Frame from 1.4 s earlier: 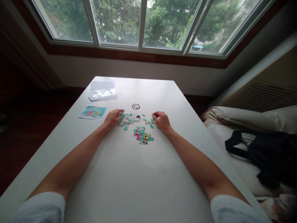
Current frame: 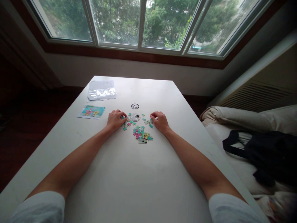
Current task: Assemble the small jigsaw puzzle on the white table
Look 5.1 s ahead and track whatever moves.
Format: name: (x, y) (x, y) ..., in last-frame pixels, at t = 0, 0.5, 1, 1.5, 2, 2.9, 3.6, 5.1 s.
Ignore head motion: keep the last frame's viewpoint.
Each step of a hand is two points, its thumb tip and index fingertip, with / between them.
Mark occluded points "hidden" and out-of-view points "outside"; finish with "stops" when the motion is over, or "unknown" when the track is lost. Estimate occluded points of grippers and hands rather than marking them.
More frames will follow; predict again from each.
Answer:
teal jigsaw piece: hidden hidden hidden hidden hidden (125, 118) (132, 121) (137, 124)
left hand: (127, 118)/(126, 117) (126, 120)/(126, 119) (127, 118)/(127, 116) (128, 118)/(127, 117) (127, 118)/(127, 118) (126, 116)/(126, 117) (134, 118)/(133, 117) (136, 126)/(136, 126)
right hand: (152, 116)/(151, 118) (152, 116)/(151, 118) (152, 116)/(151, 118) (152, 116)/(151, 118) (151, 117)/(151, 118) (151, 116)/(151, 118) (143, 123)/(140, 121) (142, 123)/(140, 123)

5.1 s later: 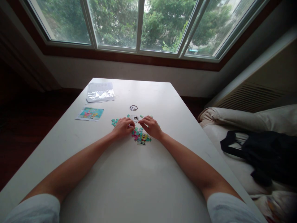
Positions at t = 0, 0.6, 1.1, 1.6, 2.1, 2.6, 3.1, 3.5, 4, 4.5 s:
right hand: (141, 124)/(138, 124) (140, 126)/(140, 127) (140, 126)/(140, 128) (140, 126)/(140, 128) (140, 127)/(140, 128) (139, 127)/(140, 128) (140, 128)/(141, 128) (140, 128)/(140, 128) (140, 127)/(140, 127) (146, 120)/(146, 121)

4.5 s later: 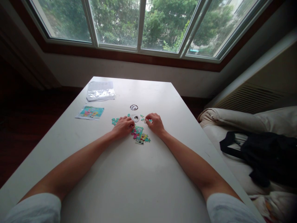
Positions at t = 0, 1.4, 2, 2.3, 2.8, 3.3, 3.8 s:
left hand: (134, 127)/(134, 127) (125, 117)/(125, 119) stops

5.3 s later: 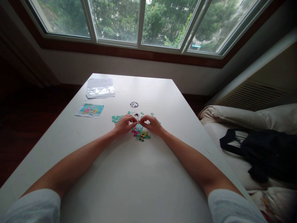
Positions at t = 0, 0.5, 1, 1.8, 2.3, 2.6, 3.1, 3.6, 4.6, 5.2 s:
pale green jigsaw piece: (138, 121) (131, 117) (128, 124) (123, 138) stops
pink and teal jigsaw piece: (127, 123) (127, 123) (127, 123) (127, 123) (129, 122) (130, 122) (131, 123) (130, 123) (131, 126) (132, 130)
left hand: (137, 123)/(137, 124) (130, 117)/(130, 118) (116, 118)/(114, 119) (127, 123)/(125, 125) (130, 124)/(129, 124) (130, 124)/(130, 124) (131, 124)/(132, 123) (130, 123)/(131, 124) (132, 131)/(133, 130) (133, 129)/(132, 130)

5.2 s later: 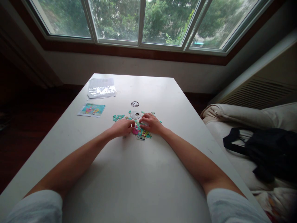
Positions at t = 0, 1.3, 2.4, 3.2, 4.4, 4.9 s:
left hand: (134, 128)/(133, 129) (130, 133)/(126, 133) (123, 136)/(123, 136) (125, 139)/(125, 137) (123, 116)/(122, 117) (121, 113)/(124, 114)

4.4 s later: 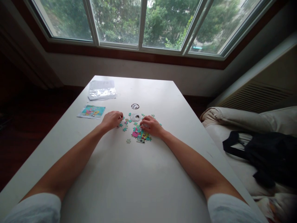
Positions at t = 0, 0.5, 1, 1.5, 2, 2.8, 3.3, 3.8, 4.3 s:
partly assembled jigsaw section: (141, 134) (141, 134) (141, 134) (141, 134) (141, 134) (141, 134) (142, 133) (146, 127) (146, 127)
pink and teal jigsaw piece: (134, 134) (134, 134) (134, 134) (134, 134) (134, 134) (134, 134) (135, 133) (139, 127) (140, 127)
left hand: (123, 118)/(123, 119) (121, 115)/(124, 117) (121, 116)/(123, 117) (118, 114)/(121, 115) (117, 124)/(117, 123) (119, 126)/(118, 126) (121, 126)/(121, 125) (121, 126)/(122, 125) (122, 127)/(124, 124)
right hand: (141, 127)/(140, 126) (143, 125)/(142, 126) (149, 117)/(148, 119) (157, 112)/(156, 114) (157, 115)/(156, 117) (155, 118)/(154, 120) (144, 133)/(142, 127) (148, 125)/(146, 121) (149, 124)/(147, 120)

